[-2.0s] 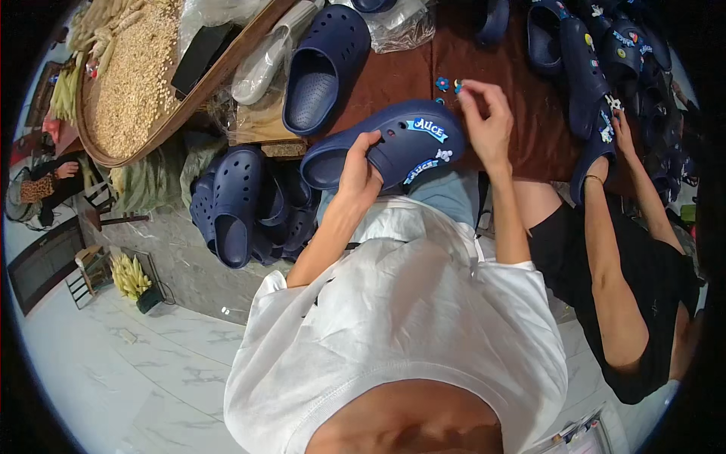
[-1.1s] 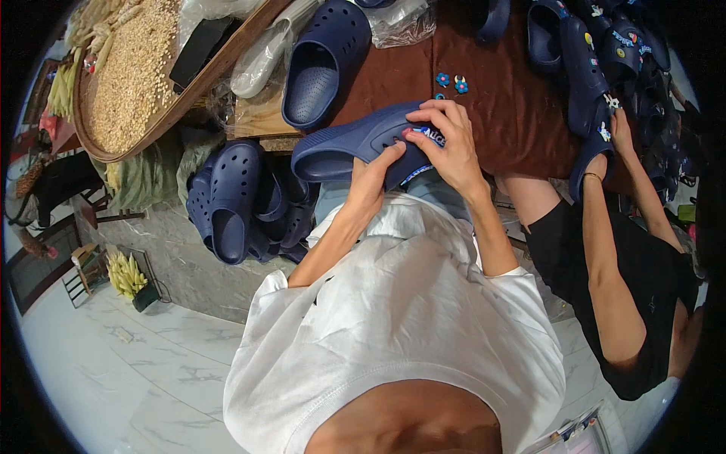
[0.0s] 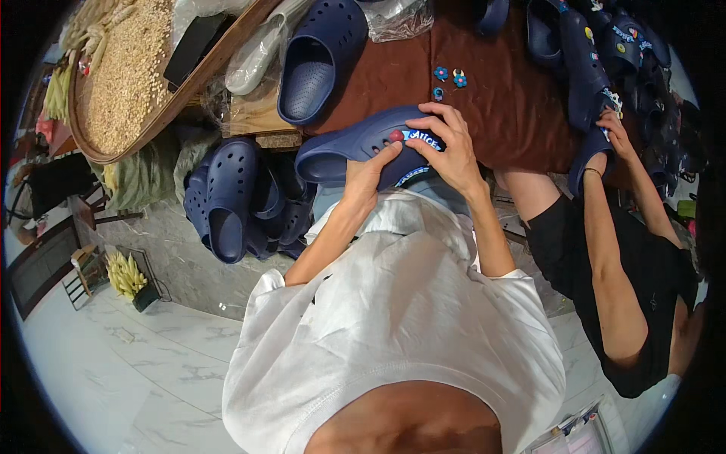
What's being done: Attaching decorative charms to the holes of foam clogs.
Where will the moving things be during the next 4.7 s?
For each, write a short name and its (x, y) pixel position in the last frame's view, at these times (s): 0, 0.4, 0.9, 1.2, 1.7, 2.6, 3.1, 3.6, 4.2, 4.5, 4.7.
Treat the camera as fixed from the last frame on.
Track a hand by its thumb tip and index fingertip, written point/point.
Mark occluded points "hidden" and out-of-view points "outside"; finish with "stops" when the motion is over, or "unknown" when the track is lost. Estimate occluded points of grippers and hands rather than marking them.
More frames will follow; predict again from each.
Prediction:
navy clog with Alice banner charms: (374, 148) (373, 148) (374, 148) (377, 148) (378, 147) (381, 136) (386, 136) (377, 137) stops
small red charm: (396, 135) (395, 137) (396, 137) (399, 137) (400, 134) (409, 127) (404, 129) (397, 130) (411, 126) stops
small light blue charm: (438, 93) (438, 93) (438, 93) (438, 93) (441, 96) (401, 138) hidden hidden (401, 132) stops
round yellow charm: (458, 74) (458, 74) (458, 74) (458, 74) (458, 74) (458, 74) (458, 74) (458, 74) (459, 71) (460, 69) (420, 101)
left hand: (398, 146)/(389, 133) (398, 145)/(388, 133) (398, 148)/(388, 133) (391, 147)/(387, 137) (378, 147)/(384, 145) (390, 145)/(395, 145) (394, 138)/(396, 132) (387, 133)/(377, 126) (373, 137)/(375, 142) (377, 137)/(379, 139) (378, 138)/(379, 141)
right hand: (412, 144)/(413, 126) (415, 144)/(413, 134) (420, 139)/(418, 128) (450, 99)/(449, 92) (446, 102)/(445, 92) (409, 138)/(412, 135) (405, 149)/(405, 140) (442, 128)/(437, 119) (455, 73)/(460, 65) (458, 73)/(461, 62) (425, 110)/(426, 98)

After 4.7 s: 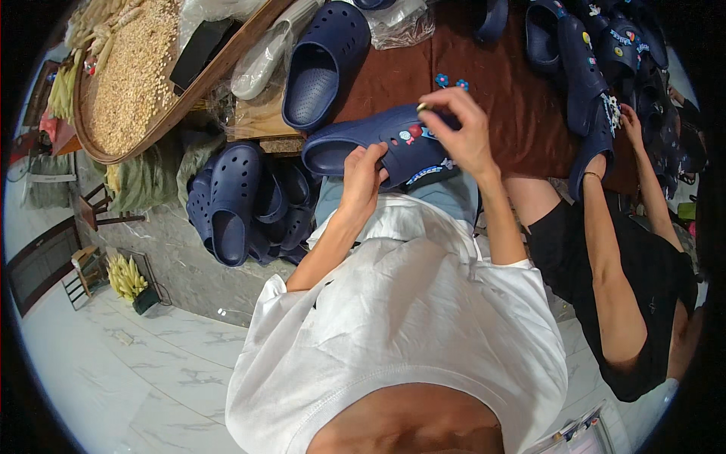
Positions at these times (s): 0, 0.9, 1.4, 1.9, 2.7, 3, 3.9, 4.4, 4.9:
navy clog with Alice banner charms: (383, 145) (387, 142) (390, 143) (390, 146) (406, 117) (417, 97) (438, 69) (369, 51) (337, 22)
navy clog with open holes: (326, 65) (326, 65) (326, 65) (326, 65) (326, 65) (326, 65) (329, 52) (274, 108) (279, 117)
small red charm: (415, 131) hidden hidden hidden (404, 98) (400, 70) (417, 31) (343, 16) outside
small light blue charm: (405, 135) hidden hidden (409, 141) (394, 110) (393, 86) (420, 25) (343, 11) outside
round yellow charm: (422, 107) (398, 136) (398, 138) (398, 145) hidden hidden (416, 44) (342, 27) (320, 9)
left hand: (381, 143)/(381, 146) (390, 135)/(397, 138) (398, 144)/(399, 143) (399, 145)/(399, 149) (385, 113)/(393, 109) (381, 91)/(395, 89) (344, 65)/(326, 55) (289, 139)/(286, 145) (291, 156)/(288, 149)
right hand: (427, 115)/(428, 103) (409, 150)/(405, 141) (414, 149)/(410, 140) (425, 151)/(418, 142) (450, 153)/(474, 135) (394, 169)/(414, 137) (449, 96)/(456, 80) (390, 64)/(404, 47) (349, 57)/(362, 47)

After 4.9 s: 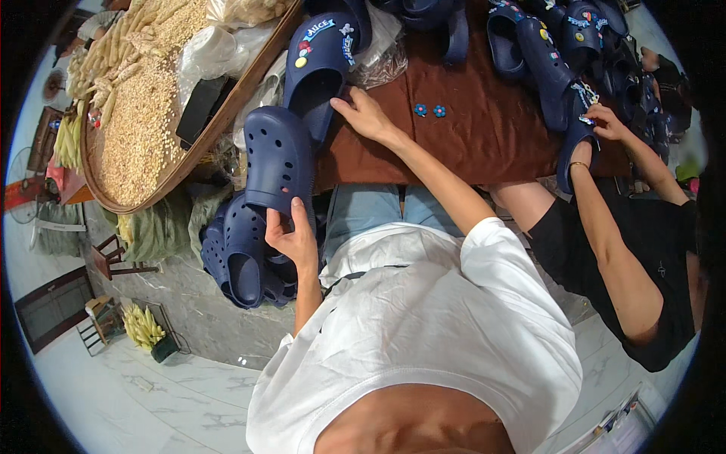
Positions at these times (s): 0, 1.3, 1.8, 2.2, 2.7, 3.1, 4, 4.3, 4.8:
navy clog with open holes: (279, 165) (379, 151) (380, 153) (380, 153) (379, 152) (379, 155) (380, 151) (376, 139) (373, 88)
blue flower charm: (421, 110) (400, 166) (398, 166) (397, 165) (398, 173) hidden hidden (396, 146) (394, 97)
blue flower charm: (439, 111) (439, 111) (439, 111) (443, 109) (420, 145) (408, 158) (402, 155) (401, 140) (399, 83)
left hand: (293, 198)/(290, 192) (401, 174)/(396, 164) (402, 170)/(392, 171) (400, 167)/(386, 160) (399, 160)/(390, 149) (403, 161)/(397, 152) (403, 158)/(395, 147) (397, 142)/(390, 130) (395, 79)/(389, 80)
right hand: (334, 102)/(344, 90) (405, 167)/(401, 162) (412, 169)/(405, 163) (441, 113)/(444, 104) (419, 152)/(421, 139) (410, 164)/(409, 150) (405, 159)/(419, 137) (414, 144)/(420, 130) (435, 133)/(434, 125)

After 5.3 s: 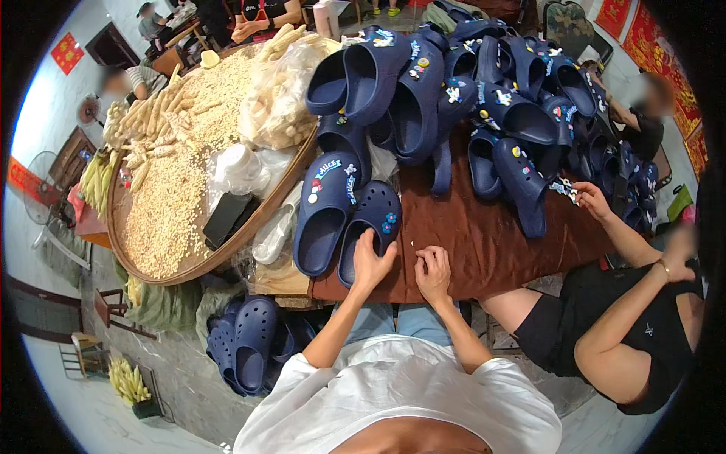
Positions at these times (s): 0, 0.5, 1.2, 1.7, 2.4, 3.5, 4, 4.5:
navy clog with rabbit and candy charms: (441, 169) (441, 169) (441, 169) (445, 160) (441, 163) (445, 224) (439, 251) (434, 250)
white rabbit charm: hidden hidden hidden hidden hidden (447, 181) (468, 221) (465, 220)
left hand: (391, 244)/(377, 231) (383, 257)/(376, 243) (396, 255)/(389, 245) (385, 252)/(377, 238) (396, 147)/(413, 165) (408, 169)/(412, 171) (410, 201)/(411, 197) (365, 245)/(364, 227)
right hand: (422, 259)/(421, 253) (423, 252)/(422, 244) (433, 189)/(460, 177) (430, 177)/(456, 166) (429, 179)/(451, 167) (436, 271)/(465, 254) (418, 296)/(416, 294) (409, 300)/(407, 294)

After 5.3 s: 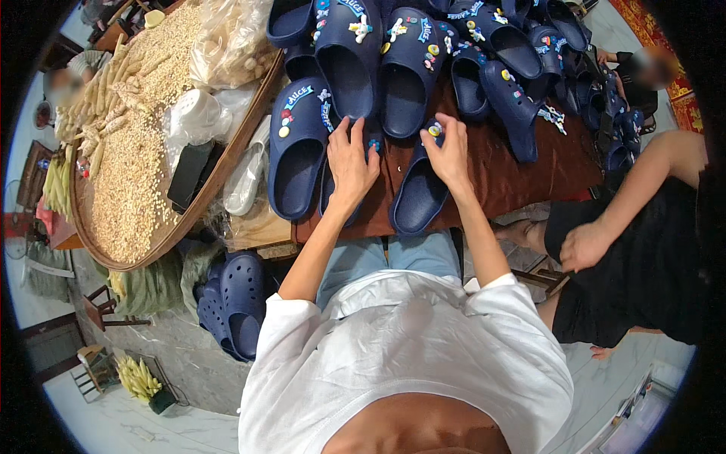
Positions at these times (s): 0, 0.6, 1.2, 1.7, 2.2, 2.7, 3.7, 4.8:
navy clog with rabbit and candy charms: (424, 182) (424, 182) (424, 182) (424, 182) (424, 182) (424, 182) (413, 183) (397, 190)
decorated navy clog with colorful charms: (408, 74) (418, 73) (440, 33) (443, 18) (449, 32) (449, 32) (449, 32) hidden
navy clog with Alice and rabbit charms: (348, 59) (347, 52) (339, 42) (346, 39) (368, 26) (404, 31) (408, 102) (408, 102)
white rabbit charm: (456, 144) (456, 144) (456, 144) (456, 144) (456, 144) (456, 144) (436, 154) (422, 160)
small yellow charm: (457, 162) (457, 162) (457, 162) (457, 162) (457, 162) (457, 162) (439, 168) (425, 176)
left hand: (370, 147)/(358, 118) (362, 127)/(361, 117) (358, 127)/(359, 119) (363, 123)/(365, 114) (375, 116)/(375, 107) (398, 76)/(406, 68) (395, 228)/(399, 213) (408, 192)/(410, 194)
right hand: (420, 134)/(437, 117) (437, 94)/(444, 93) (453, 47)/(459, 53) (463, 23)/(460, 34) (434, 139)/(435, 127) (445, 183)/(447, 170) (427, 189)/(429, 175) (418, 186)/(430, 187)

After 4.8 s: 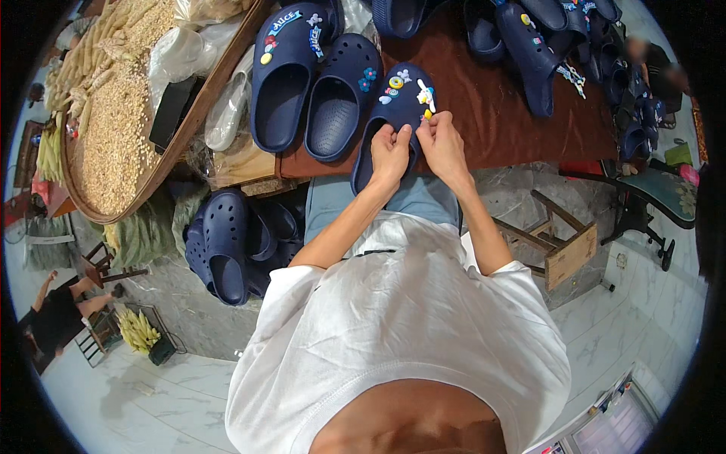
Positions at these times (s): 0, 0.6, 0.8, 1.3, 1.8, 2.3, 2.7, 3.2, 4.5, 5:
navy clog with rabbit and candy charms: (395, 125) (394, 127) (393, 132) (394, 134) (393, 133) (394, 133) (395, 134) (391, 140) stops
small pink and teal charm: hidden hidden hidden (431, 124) (440, 122) (418, 74) stops
small yellow charm: (428, 113) (428, 114) (425, 121) (423, 121) (423, 122) (421, 122) (421, 129) (419, 136) hidden hidden
left hand: (408, 128)/(409, 131) (409, 130)/(410, 134) (408, 136)/(408, 141) (405, 124)/(410, 128) (407, 123)/(406, 122) (408, 126)/(410, 114) (409, 132)/(409, 118) (402, 144)/(403, 134) (401, 140)/(402, 137) (401, 138)/(403, 134)
right hand: (418, 122)/(432, 125) (422, 119)/(434, 122) (419, 125)/(431, 128) (415, 124)/(431, 130) (444, 111)/(440, 119) (416, 95)/(433, 85) (410, 106)/(429, 89) (430, 103)/(431, 96) (421, 128)/(429, 132) (431, 124)/(434, 122)

